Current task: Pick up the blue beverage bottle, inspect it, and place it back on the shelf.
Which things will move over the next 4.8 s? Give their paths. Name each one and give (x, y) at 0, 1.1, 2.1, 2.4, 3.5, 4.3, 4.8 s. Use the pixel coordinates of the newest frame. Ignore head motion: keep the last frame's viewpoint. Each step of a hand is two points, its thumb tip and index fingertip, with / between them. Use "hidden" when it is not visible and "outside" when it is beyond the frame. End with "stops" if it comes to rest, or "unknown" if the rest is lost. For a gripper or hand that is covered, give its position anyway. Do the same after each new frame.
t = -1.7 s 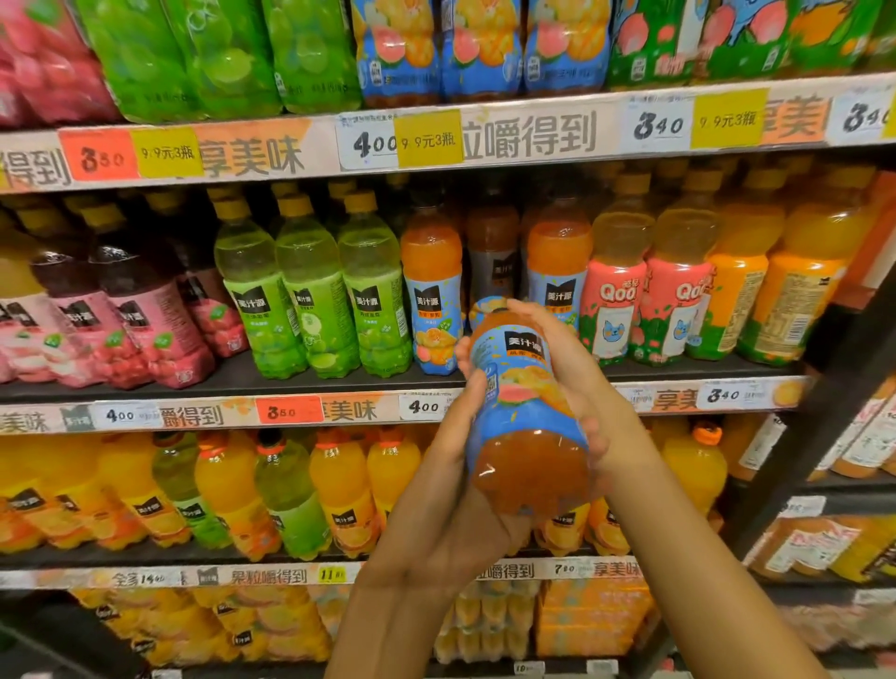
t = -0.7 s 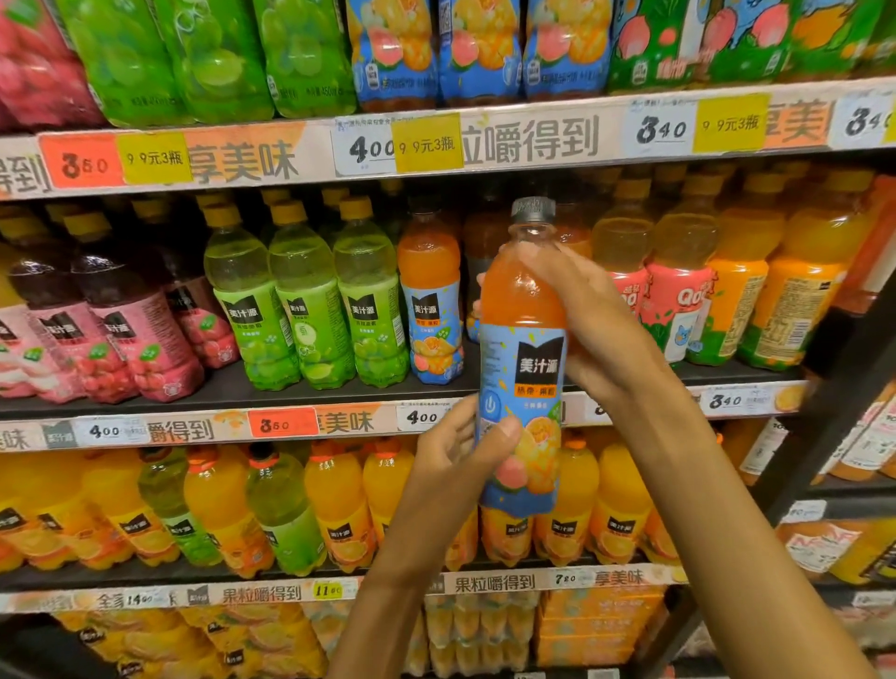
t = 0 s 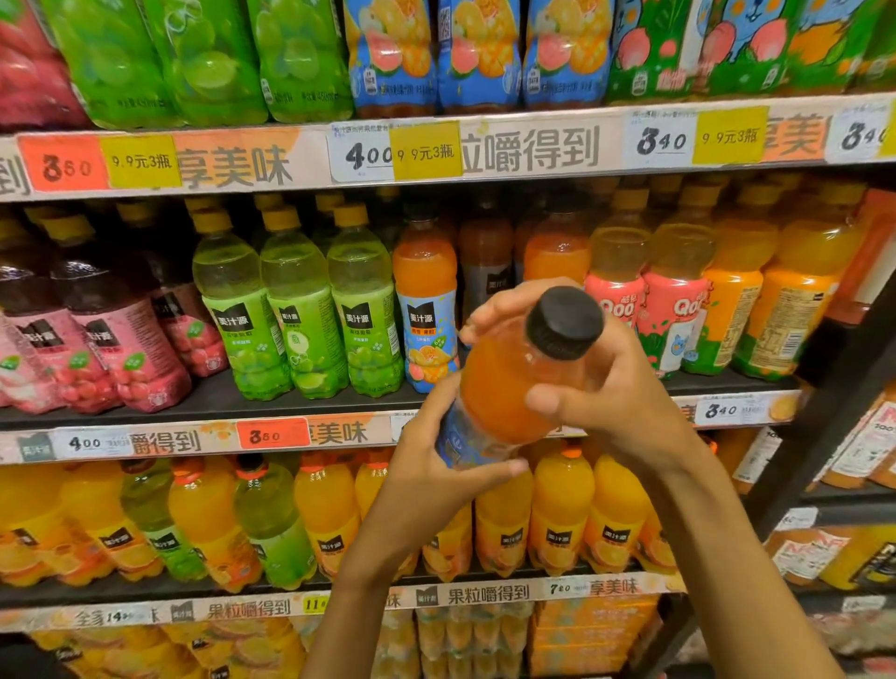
blue-label orange juice bottle: (510, 385) (514, 381) (532, 392) (524, 410) (520, 393) (540, 396) (533, 379)
left hand: (519, 458)/(496, 371) (494, 413)/(530, 416) (503, 402)/(548, 411) (496, 409)/(555, 421) (548, 452)/(557, 433) (551, 475)/(524, 403) (503, 431)/(518, 409)
right hand: (505, 374)/(484, 301) (522, 259)/(494, 278) (529, 279)/(518, 301) (514, 294)/(492, 314) (509, 300)/(481, 313) (548, 418)/(523, 299) (596, 274)/(528, 266)

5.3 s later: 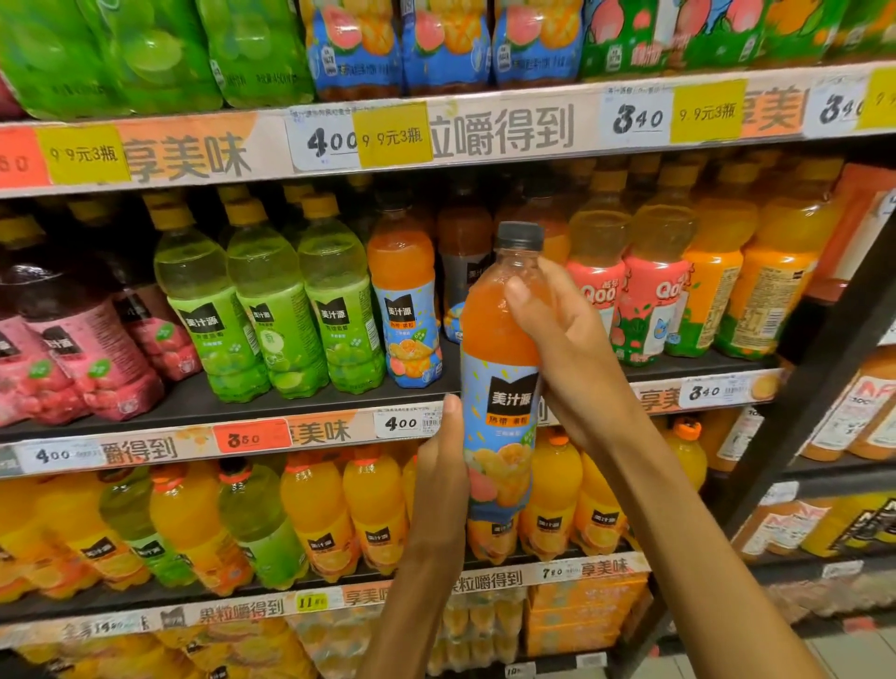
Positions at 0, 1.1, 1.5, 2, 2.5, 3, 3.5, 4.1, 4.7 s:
blue-label orange juice bottle: (504, 372) (495, 311) (483, 305) (477, 300) (472, 294) (470, 289) stops
blue-label orange juice bottle: (546, 235) (546, 235) (546, 235) (546, 235) (546, 235) (546, 235) (546, 235) (543, 302) (549, 424)
left hand: (461, 403)/(516, 407) (505, 381)/(467, 332) (509, 372)/(457, 324) (496, 371)/(446, 332) (495, 373)/(448, 337) (489, 382)/(447, 336) (504, 361)/(483, 314) (552, 383)/(506, 319) (552, 506)/(574, 489)
right hand: (508, 284)/(496, 262) (476, 273)/(500, 220) (465, 269)/(490, 217) (459, 270)/(500, 227) (469, 280)/(500, 229) (463, 275)/(495, 230) (520, 236)/(559, 231) (509, 281)/(550, 225) (579, 315)/(505, 321)

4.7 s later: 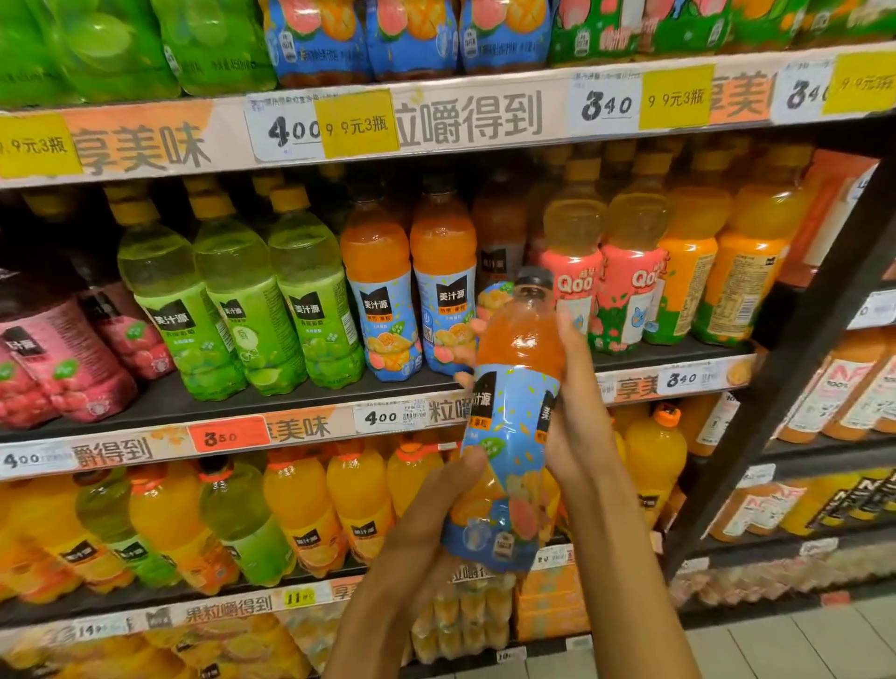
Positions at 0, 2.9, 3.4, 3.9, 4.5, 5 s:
blue-label orange juice bottle: (512, 417) hidden (483, 460) (497, 461) (498, 438) (491, 410)

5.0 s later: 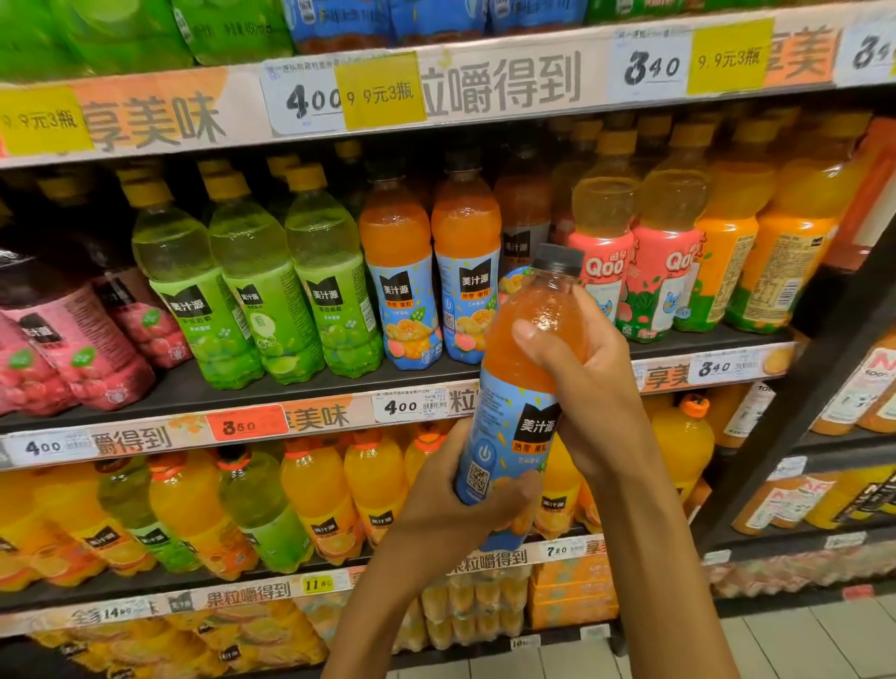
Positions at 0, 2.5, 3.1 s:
blue-label orange juice bottle: (524, 398) (538, 415) (523, 419)
left hand: (545, 485)/(526, 421) (475, 426)/(519, 458) (484, 427)/(549, 461)
right hand: (507, 327)/(513, 290) (580, 282)/(509, 308) (551, 286)/(491, 307)

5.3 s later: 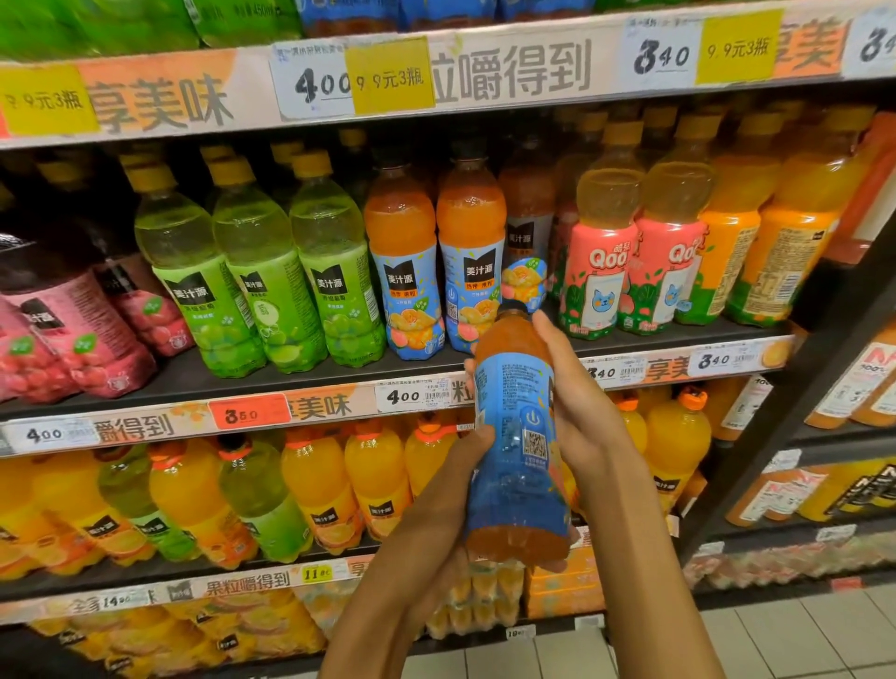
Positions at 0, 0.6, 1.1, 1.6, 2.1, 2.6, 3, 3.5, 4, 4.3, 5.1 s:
blue-label orange juice bottle: (515, 431) (520, 387) (539, 375) (535, 388) (517, 391) (527, 380) (535, 398) (527, 400) (540, 413) (522, 403) (544, 370)
left hand: (514, 436)/(555, 441) (527, 438)/(520, 420) (554, 452)/(501, 374) (532, 463)/(532, 408) (462, 420)/(518, 417) (512, 396)/(509, 447) (493, 421)/(551, 444) (499, 416)/(542, 410) (530, 480)/(578, 481) (560, 457)/(528, 428) (568, 479)/(532, 404)
right hand: (528, 315)/(470, 345) (524, 299)/(516, 278) (551, 351)/(530, 273) (554, 309)/(505, 273) (544, 286)/(512, 275) (553, 286)/(523, 274) (549, 290)/(513, 281) (549, 292)/(513, 287) (575, 287)/(500, 292) (512, 320)/(511, 303) (548, 332)/(534, 283)

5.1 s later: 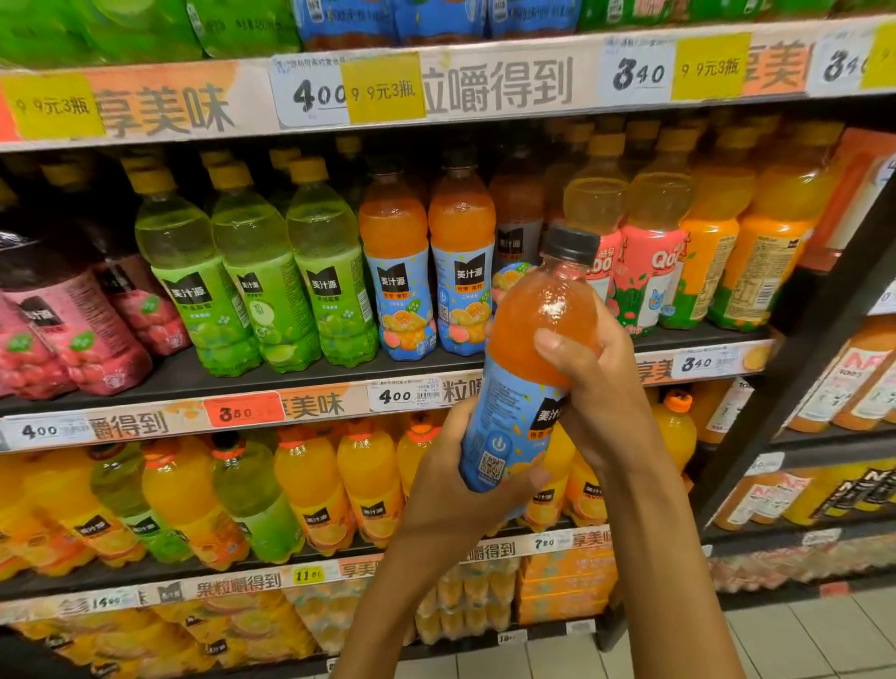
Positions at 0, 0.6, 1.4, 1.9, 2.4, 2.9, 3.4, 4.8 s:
blue-label orange juice bottle: (528, 367) (512, 377) (526, 384) (521, 384) (515, 387) (528, 375) (538, 348) (533, 267)
left hand: (550, 472)/(517, 401) (542, 466)/(482, 384) (517, 449)/(506, 399) (505, 445)/(510, 462) (539, 455)/(534, 429) (521, 443)/(559, 442) (543, 434)/(521, 387) (535, 351)/(493, 300)
right hand: (530, 330)/(519, 284) (491, 355)/(501, 279) (537, 276)/(503, 264) (524, 277)/(493, 278) (511, 277)/(480, 290) (536, 265)/(494, 262) (534, 277)/(525, 245) (537, 248)/(567, 189)

